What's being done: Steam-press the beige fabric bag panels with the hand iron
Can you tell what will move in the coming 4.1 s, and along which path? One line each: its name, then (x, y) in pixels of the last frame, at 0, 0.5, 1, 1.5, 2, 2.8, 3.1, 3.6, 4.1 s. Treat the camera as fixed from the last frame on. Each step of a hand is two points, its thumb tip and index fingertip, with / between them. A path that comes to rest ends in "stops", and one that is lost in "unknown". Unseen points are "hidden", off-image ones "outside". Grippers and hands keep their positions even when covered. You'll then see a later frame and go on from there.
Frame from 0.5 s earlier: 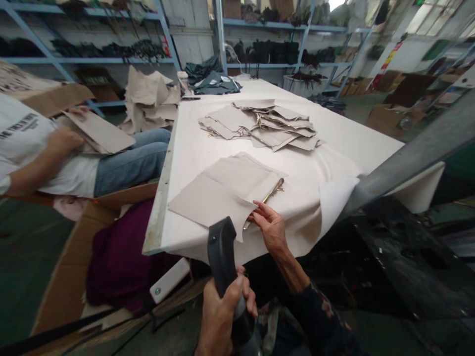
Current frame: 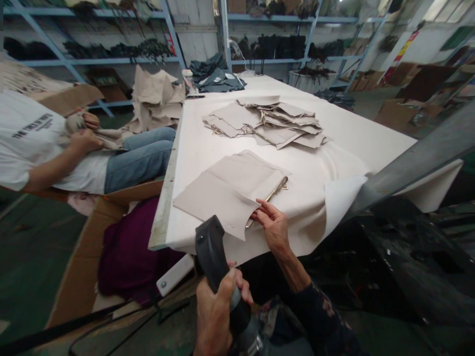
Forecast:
black handheld iron tool: (218, 274) (233, 261) (236, 263) (237, 273) (240, 270) (239, 283) (217, 296) (236, 294) (216, 280)
left hand: (238, 264)/(234, 264) (248, 251)/(246, 253) (249, 249)/(248, 253) (254, 261)/(252, 270) (254, 254)/(254, 272) (258, 272)/(258, 291) (241, 283)/(237, 283) (253, 281)/(254, 294) (236, 268)/(233, 271)
right hand: (257, 211)/(256, 200) (257, 210)/(257, 201) (258, 210)/(256, 202) (258, 211)/(256, 202) (258, 211)/(256, 201) (262, 212)/(262, 199) (267, 221)/(266, 221) (242, 245)/(237, 237) (273, 203)/(265, 192)

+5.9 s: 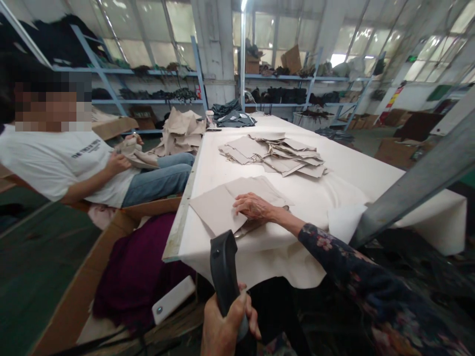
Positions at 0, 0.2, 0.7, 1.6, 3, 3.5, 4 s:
black handheld iron tool: (227, 287) (221, 292) (238, 294) (221, 306) (275, 271) (275, 273) (271, 267)
beige fabric bag panel: (238, 203) (238, 202) (234, 214) (236, 210) (240, 210) (238, 211) (229, 212)
left hand: (248, 285)/(244, 287) (244, 293)/(241, 292) (256, 293)/(257, 291) (243, 303)/(240, 300) (293, 269)/(289, 272) (291, 271)/(287, 273) (270, 254)/(287, 272)

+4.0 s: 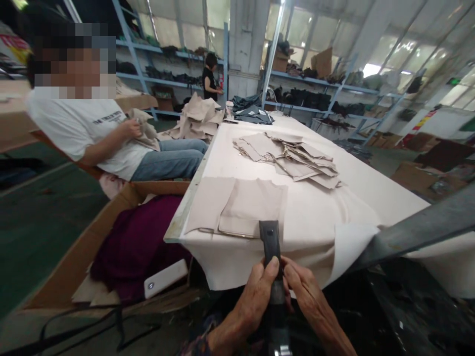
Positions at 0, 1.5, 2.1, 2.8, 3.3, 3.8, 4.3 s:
black handheld iron tool: (274, 272) (239, 273) (252, 243) (300, 283) (278, 251) (298, 245) (289, 301)
beige fabric bag panel: (239, 207) (237, 205) (234, 203) (238, 193) stops
left hand: (275, 258)/(288, 280) (218, 203)/(219, 211) (216, 202)/(218, 209) (256, 214)/(260, 209) (256, 211)/(259, 213) (257, 211)/(258, 212) (259, 211)/(255, 211)
right hand: (279, 271)/(267, 265) (237, 308)/(232, 292) (246, 265)/(246, 257) (298, 321)/(293, 307) (271, 266)/(271, 262) (289, 250)/(290, 248) (286, 333)/(281, 319)

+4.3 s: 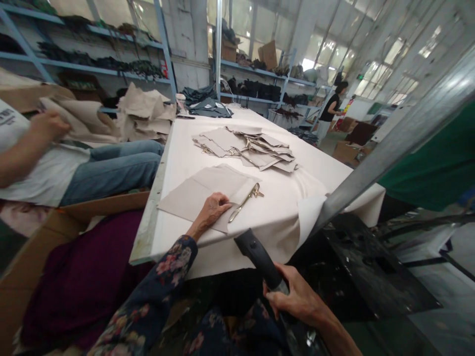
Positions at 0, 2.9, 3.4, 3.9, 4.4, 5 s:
black handheld iron tool: (269, 272) (296, 275) (283, 278) (266, 282) (236, 307) (256, 275)
beige fabric bag panel: (209, 195) (180, 200) (168, 181) (187, 225) (188, 248) (213, 263)
left hand: (233, 204)/(229, 206) (204, 207)/(201, 205) (120, 180)/(127, 181) (155, 232)/(158, 224) (159, 264)/(165, 262) (185, 267)/(192, 262)
right hand: (271, 296)/(266, 288) (296, 305)/(296, 304) unknown

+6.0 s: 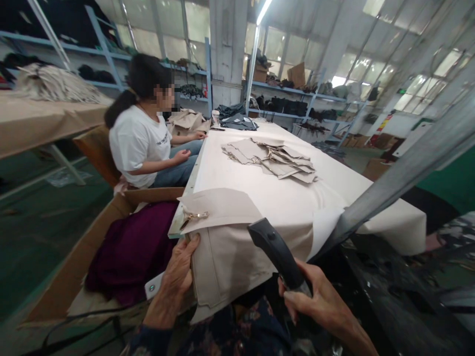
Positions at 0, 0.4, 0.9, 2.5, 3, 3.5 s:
black handheld iron tool: (286, 265) (289, 254) (303, 253) (281, 262) (302, 263) (286, 259)
beige fabric bag panel: (226, 247) (226, 245) (198, 206) (226, 213) (231, 211) (235, 212)
left hand: (205, 236)/(203, 232) (200, 235)/(197, 233) (164, 204)/(169, 201) (201, 204)/(202, 204) (202, 212)/(198, 215) (201, 203)/(199, 208)
right hand: (286, 296)/(283, 289) (284, 266)/(285, 267) (298, 272)/(296, 275) (282, 284)/(281, 280) (299, 280)/(300, 285) (285, 285)/(285, 285)

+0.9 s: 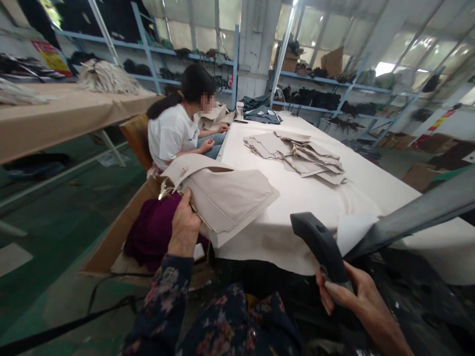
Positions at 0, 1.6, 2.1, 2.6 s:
black handheld iron tool: (330, 259) (302, 264) (325, 269) (308, 262)
beige fabric bag panel: (221, 196) (246, 206) (252, 204) (254, 205)
left hand: (192, 190)/(196, 188) (223, 194)/(224, 194) (224, 201)/(220, 204) (223, 193)/(221, 197)
right hand: (323, 278)/(320, 280) (302, 286)/(301, 282) (321, 286)/(321, 291) (307, 288)/(305, 288)

